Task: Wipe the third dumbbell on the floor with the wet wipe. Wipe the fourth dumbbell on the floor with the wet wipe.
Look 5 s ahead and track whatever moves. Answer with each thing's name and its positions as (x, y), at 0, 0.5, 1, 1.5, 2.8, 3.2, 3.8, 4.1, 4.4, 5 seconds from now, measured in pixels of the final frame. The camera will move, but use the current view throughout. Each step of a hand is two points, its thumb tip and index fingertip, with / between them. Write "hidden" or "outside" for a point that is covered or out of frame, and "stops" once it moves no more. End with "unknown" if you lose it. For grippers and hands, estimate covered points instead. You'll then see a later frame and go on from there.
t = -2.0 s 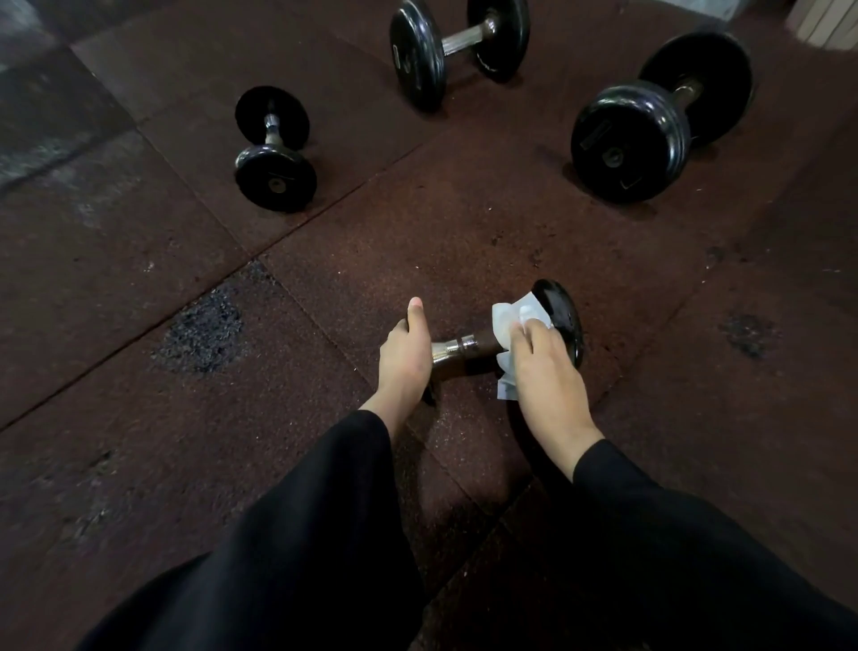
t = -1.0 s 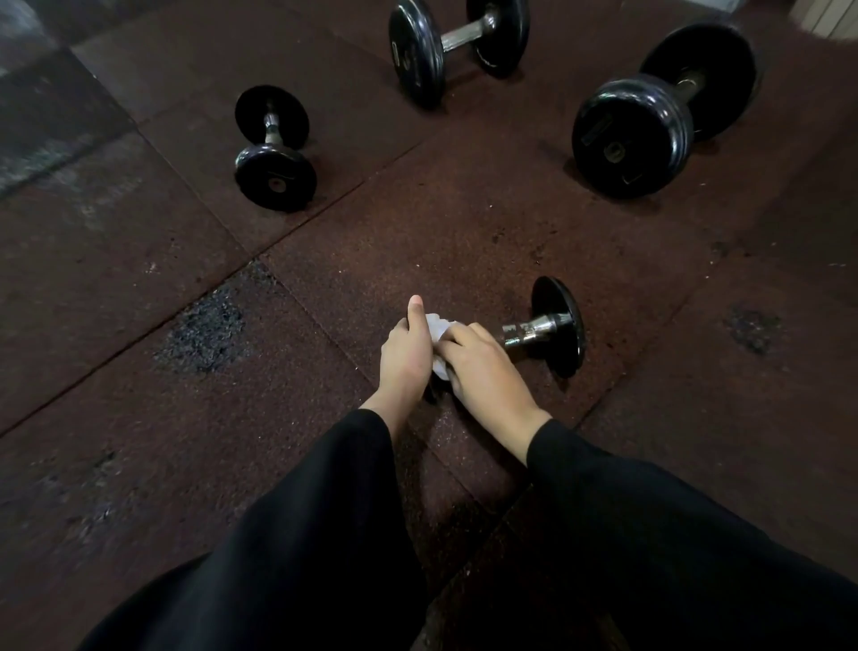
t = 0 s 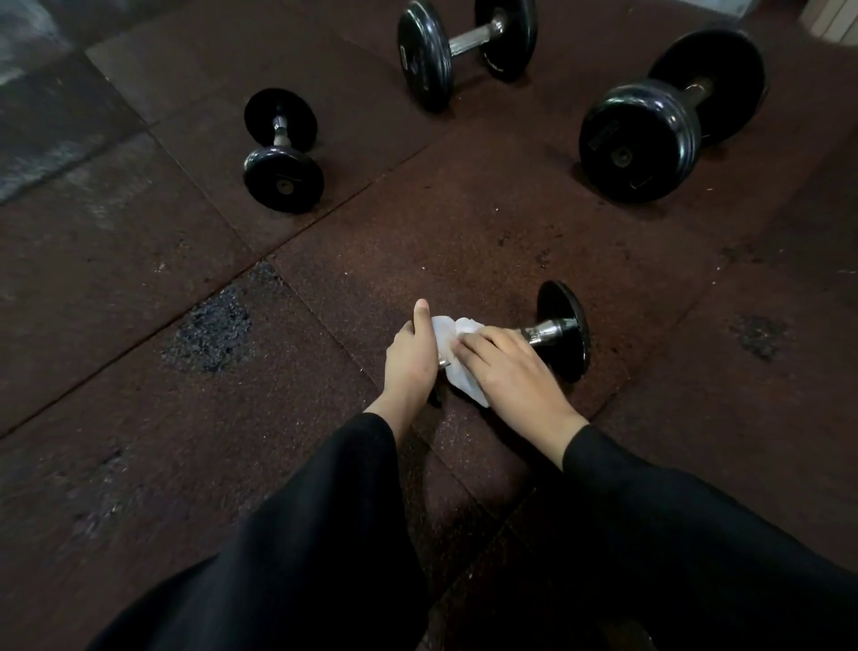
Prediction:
white wet wipe: (459, 353) (472, 354) (509, 337) (498, 322) hidden outside outside outside (694, 67) (645, 131)
left hand: (419, 298)/(431, 322) (419, 299)/(426, 324) (419, 299)/(428, 323) (424, 291)/(404, 312) unknown
right hand: (475, 363)/(462, 345) (493, 367)/(481, 339) (518, 357)/(522, 346) (514, 369)/(517, 371) unknown

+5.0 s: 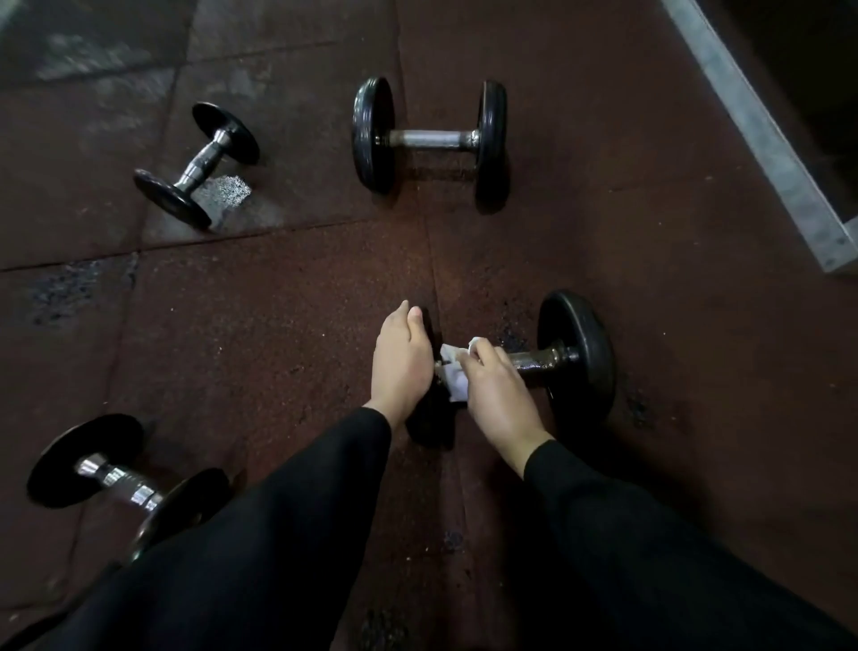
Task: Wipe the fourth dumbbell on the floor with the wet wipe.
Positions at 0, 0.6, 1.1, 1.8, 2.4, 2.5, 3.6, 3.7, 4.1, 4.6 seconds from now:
white wet wipe: (457, 369) (449, 371) (450, 373) (450, 357) (448, 356) (445, 349) (490, 360) (481, 349) (468, 349) (504, 357)
right hand: (473, 381)/(463, 368) (466, 367)/(452, 348) (460, 369)/(451, 356) (462, 386)/(454, 378) (455, 367)/(447, 367) (451, 379)/(439, 369) (497, 371)/(496, 371) (484, 365)/(483, 374) (477, 366)/(475, 381) (510, 402)/(513, 382)

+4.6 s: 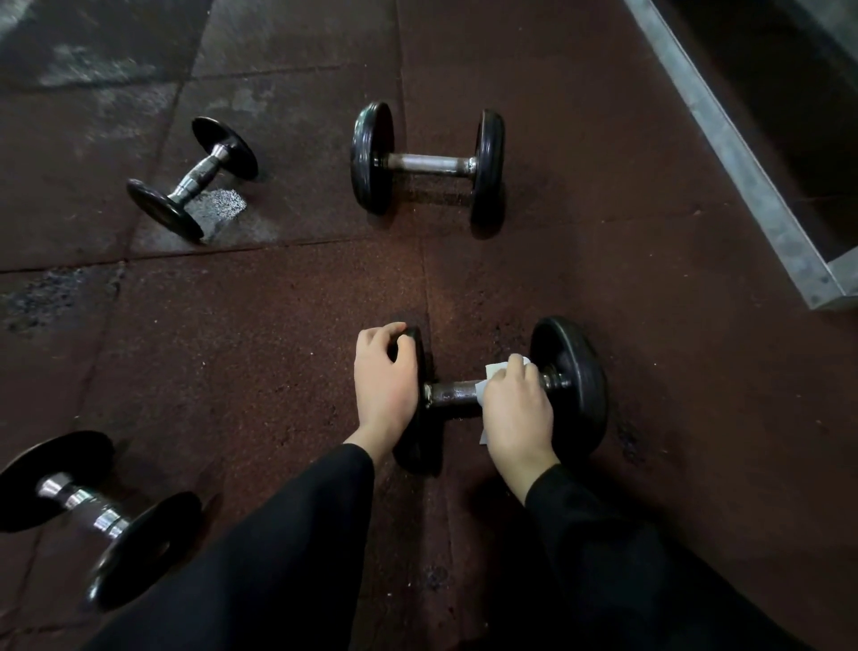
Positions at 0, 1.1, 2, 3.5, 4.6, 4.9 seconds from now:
white wet wipe: (495, 384) (481, 381) (445, 381) (516, 369) (496, 384) (468, 385)
right hand: (500, 431)/(504, 411) (487, 397)/(494, 395) (437, 428)/(439, 406) (512, 416)/(513, 398) (477, 409)/(465, 417) (448, 410)/(439, 405)

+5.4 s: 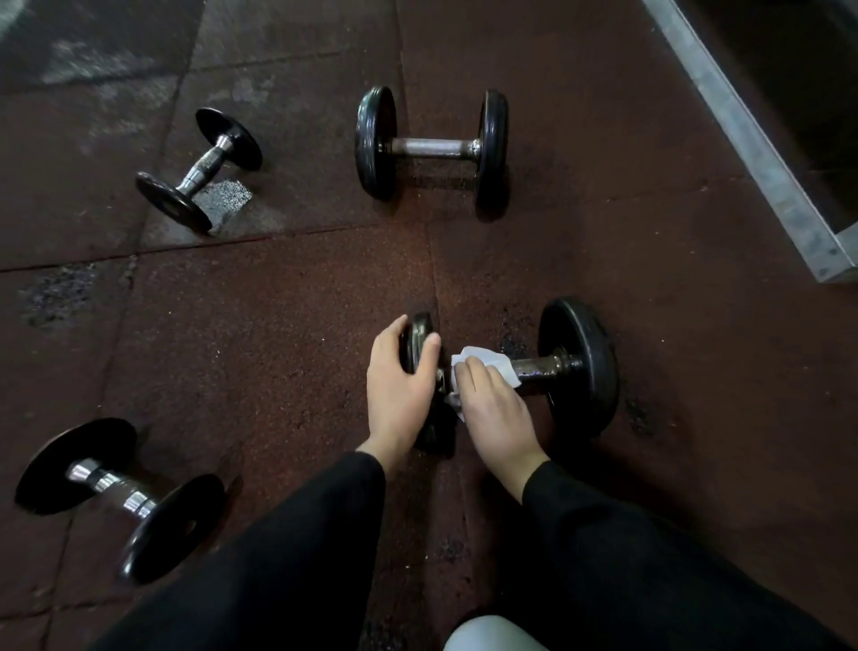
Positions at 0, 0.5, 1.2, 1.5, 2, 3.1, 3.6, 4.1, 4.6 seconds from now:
white wet wipe: (481, 370) (477, 373) (453, 374) (439, 355) (441, 371) (466, 358) (493, 331) (503, 338) (505, 351)
large black dumbbell with metal handle: (508, 373) (507, 376) (482, 366) stops
left hand: (433, 336)/(405, 310) (446, 391)/(398, 331) (404, 333)/(363, 334) (382, 319)/(370, 331) (380, 329)/(365, 334) (384, 332)/(366, 336) stops
right hand: (463, 391)/(460, 382) (464, 382)/(470, 371) (468, 406)/(452, 382) (435, 400)/(422, 374) (433, 385)/(428, 375) (470, 372)/(458, 368) (493, 399)/(485, 382) (501, 341)/(496, 329) (507, 362)/(514, 364)

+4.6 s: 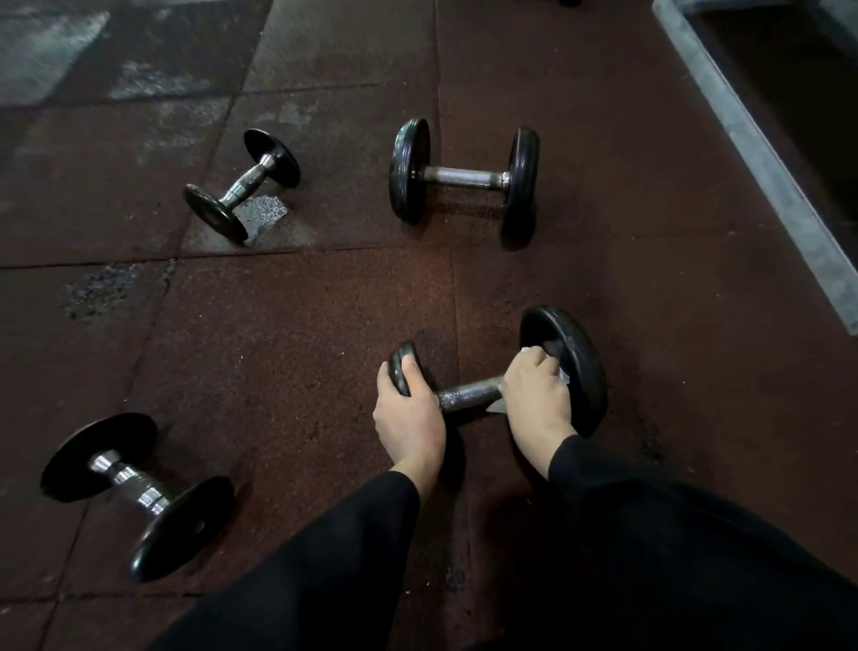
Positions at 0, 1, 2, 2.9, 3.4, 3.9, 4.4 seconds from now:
white wet wipe: (521, 380) (464, 409) (499, 369) (488, 392) (468, 374) (433, 397) (439, 400)
large black dumbbell with metal handle: (496, 388) (496, 387) (493, 388) (487, 405) (478, 382) stops
left hand: (404, 355)/(387, 356) (406, 353)/(386, 357) (414, 349)/(382, 350) (423, 408)/(406, 402) (391, 346)/(375, 353) (372, 346)/(379, 351) (378, 351)/(379, 356)
right hand: (522, 391)/(530, 394) (469, 422)/(465, 424) (511, 375)/(524, 401) (502, 376)/(495, 373) (491, 375)/(479, 367) (449, 419)/(435, 400) (458, 413)/(449, 404)

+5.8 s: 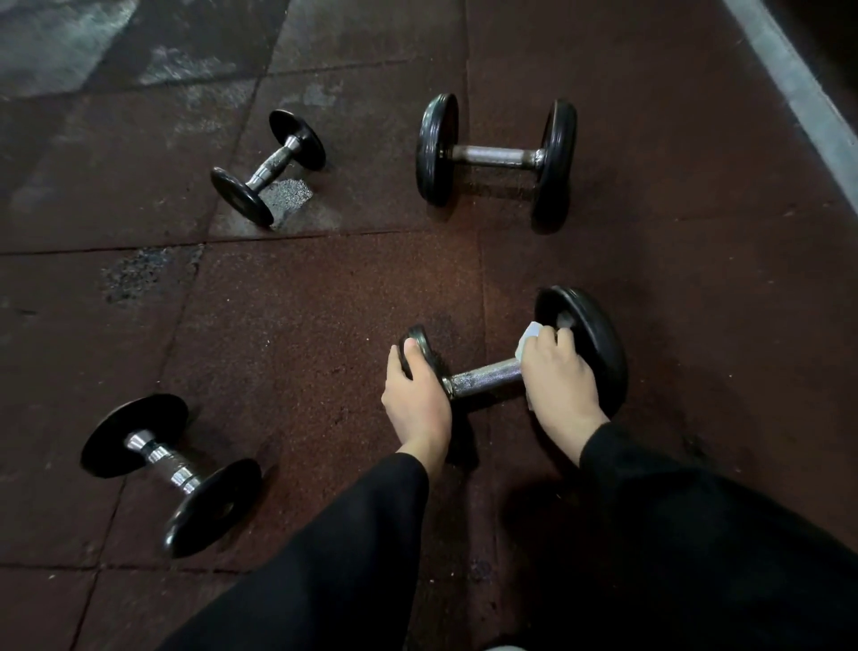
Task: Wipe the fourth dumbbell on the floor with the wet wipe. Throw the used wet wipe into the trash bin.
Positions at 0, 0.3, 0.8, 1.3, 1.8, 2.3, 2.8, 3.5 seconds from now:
white wet wipe: (530, 342) (536, 354) (459, 382) (449, 375) (527, 381) (582, 399) hidden hidden
large black dumbbell with metal handle: (511, 372) (512, 372) (508, 372) (512, 370) (511, 373) (482, 373) stops
left hand: (406, 339)/(402, 340) (407, 341)/(401, 341) (406, 341)/(399, 339) (408, 340)/(402, 339) (408, 343)/(395, 342) (474, 357)/(455, 327) unknown
right hand: (552, 387)/(543, 378) (543, 383)/(538, 379) (472, 405)/(460, 398) (452, 391)/(446, 386) (536, 383)/(537, 353) (617, 396)/(605, 370) unknown

